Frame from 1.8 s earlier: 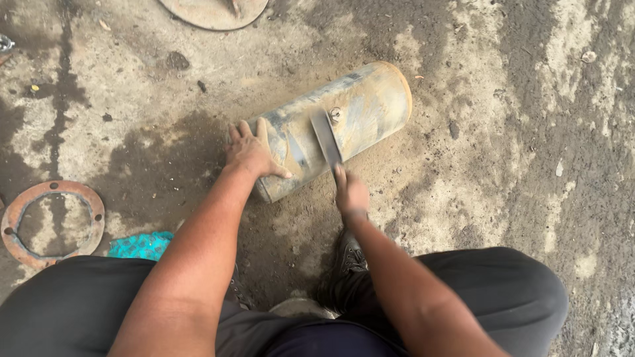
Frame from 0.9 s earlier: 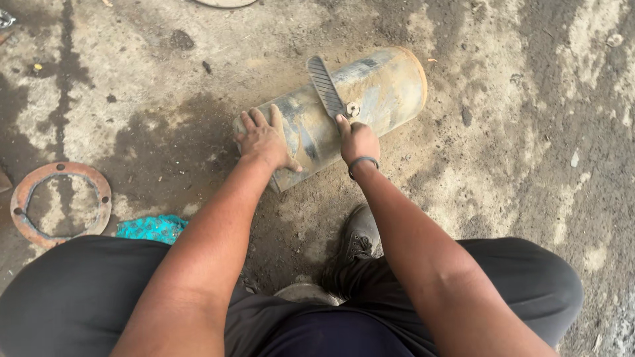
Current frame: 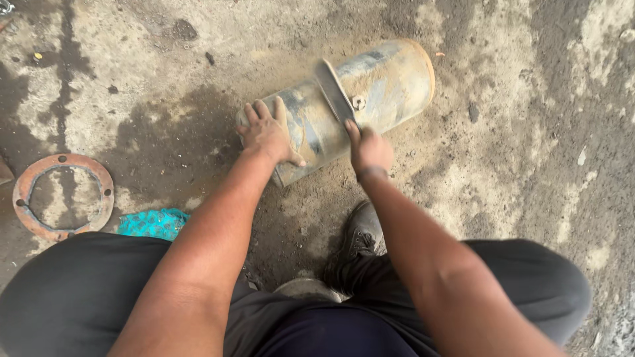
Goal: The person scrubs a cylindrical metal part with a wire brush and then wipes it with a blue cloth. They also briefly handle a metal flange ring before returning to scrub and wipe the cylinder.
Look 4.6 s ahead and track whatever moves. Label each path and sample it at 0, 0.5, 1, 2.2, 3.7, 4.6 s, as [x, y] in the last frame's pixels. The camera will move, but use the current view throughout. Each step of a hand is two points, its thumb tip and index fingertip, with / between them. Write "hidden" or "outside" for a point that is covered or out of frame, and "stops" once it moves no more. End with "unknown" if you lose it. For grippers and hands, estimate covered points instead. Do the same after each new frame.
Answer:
gray ribbed wire brush: [340, 102] [339, 105] [342, 117] [332, 95] [332, 88] [361, 132]
right hand: [348, 126]/[355, 145] [346, 129]/[357, 151] [352, 139]/[361, 159] [342, 115]/[349, 139] [341, 108]/[353, 131] [376, 145]/[389, 167]

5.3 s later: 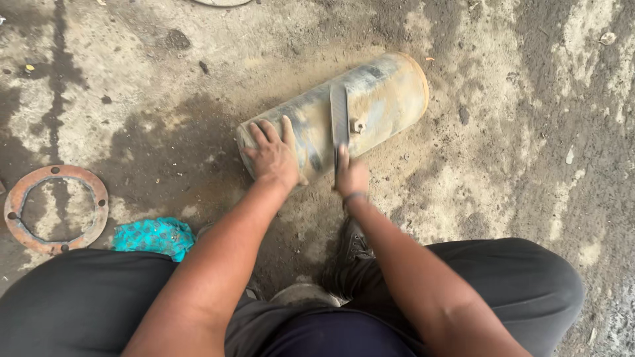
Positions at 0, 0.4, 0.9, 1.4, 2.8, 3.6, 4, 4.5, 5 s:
dusty metal cylinder tank: [334, 120] [332, 124] [338, 126] [343, 128] [364, 127] [390, 121] stops
gray ribbed wire brush: [340, 127] [337, 156] [331, 155] [339, 141] [331, 147] [342, 143] [365, 121] [372, 118] [354, 124]
left hand: [308, 186]/[280, 115] [311, 180]/[282, 113] [297, 183]/[292, 113] [292, 166]/[295, 118] [273, 152]/[260, 116] [270, 175]/[265, 121] [273, 158]/[263, 122] stops
right hand: [343, 147]/[338, 173] [334, 168]/[323, 192] [332, 168]/[316, 188] [330, 155]/[323, 172] [291, 202]/[304, 165] [295, 186]/[302, 184] [305, 147]/[316, 150] [318, 140]/[328, 142] [305, 157]/[316, 160]

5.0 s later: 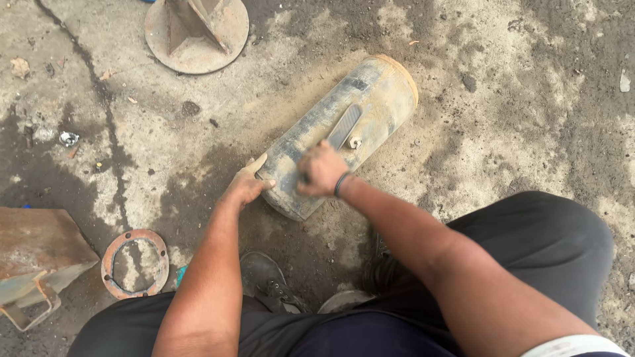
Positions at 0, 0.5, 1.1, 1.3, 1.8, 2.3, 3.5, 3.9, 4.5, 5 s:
gray ribbed wire brush: [337, 136] [352, 123] [338, 133] [298, 187] [294, 196] [296, 195] [330, 137] [289, 191] [327, 147] [312, 159]
right hand: [298, 179]/[310, 178] [305, 169]/[310, 168] [295, 181]/[306, 176] [274, 244]/[272, 233] [274, 251]/[274, 244] [270, 256]/[271, 245] [297, 187]/[304, 182] [274, 240]/[276, 232] [291, 199]/[298, 192] [286, 213]/[296, 208]

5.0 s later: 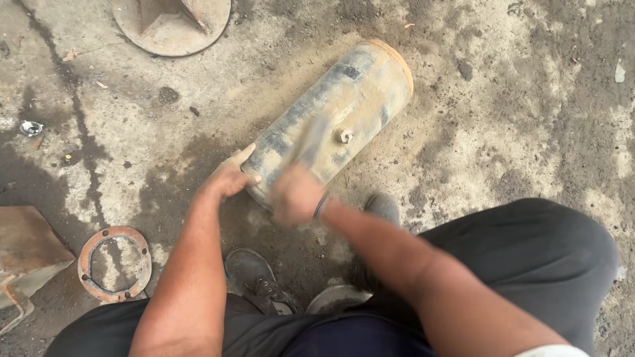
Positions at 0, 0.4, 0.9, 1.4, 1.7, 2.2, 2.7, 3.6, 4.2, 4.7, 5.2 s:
gray ribbed wire brush: [308, 150] [293, 176] [284, 181] [287, 175] [343, 110] [345, 108] [345, 110] [285, 181] [312, 149] [313, 141] [309, 137]
right hand: [281, 206]/[291, 200] [269, 229]/[272, 222] [262, 241]/[264, 232] [266, 231]/[263, 224] [295, 156]/[300, 151] [293, 152]/[301, 149] [293, 153]/[297, 151] [267, 236]/[267, 230] [281, 208]/[281, 202] [281, 203]/[284, 195] [280, 187]/[282, 179]

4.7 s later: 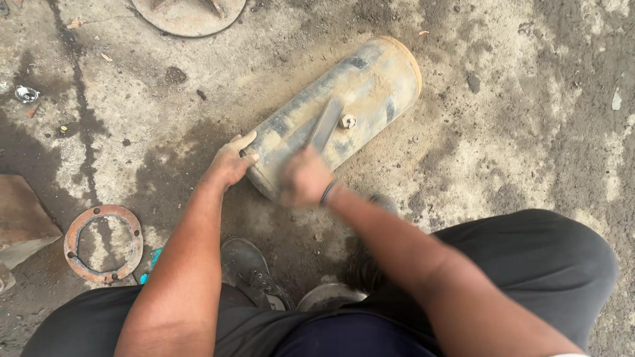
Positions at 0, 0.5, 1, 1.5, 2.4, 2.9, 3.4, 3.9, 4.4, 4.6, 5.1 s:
gray ribbed wire brush: [320, 134] [316, 130] [311, 136] [292, 160] [298, 153] [308, 143] [330, 129] [348, 112] [354, 111] [292, 161] [309, 142]
right hand: [283, 193]/[287, 186] [282, 178]/[285, 169] [274, 189]/[277, 183] [265, 215]/[264, 206] [261, 215]/[265, 207] [273, 198]/[279, 194] [282, 167]/[285, 163] [293, 154]/[299, 152] [299, 136]/[308, 140] [257, 214]/[257, 210] [274, 192]/[280, 190]

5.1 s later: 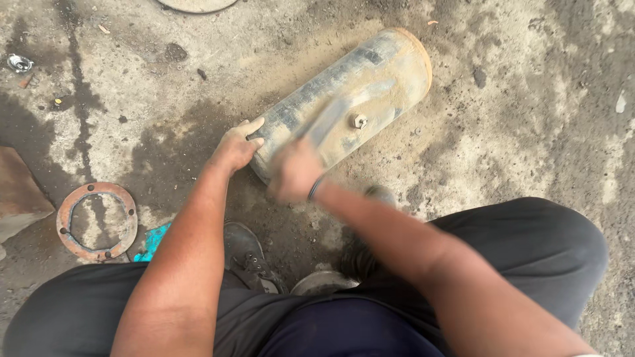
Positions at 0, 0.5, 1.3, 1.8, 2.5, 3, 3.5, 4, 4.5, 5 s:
gray ribbed wire brush: [320, 128] [356, 103] [298, 145] [308, 142] [367, 90] [361, 99] [348, 108] [324, 123] [308, 139] [293, 156]
right hand: [283, 178]/[289, 176] [305, 137]/[306, 139] [265, 205]/[260, 201] [272, 197]/[274, 191] [306, 131]/[313, 129] [307, 141]/[311, 133] [303, 157]/[306, 145] [284, 174]/[292, 160] [272, 189]/[277, 178] [268, 204]/[268, 198]

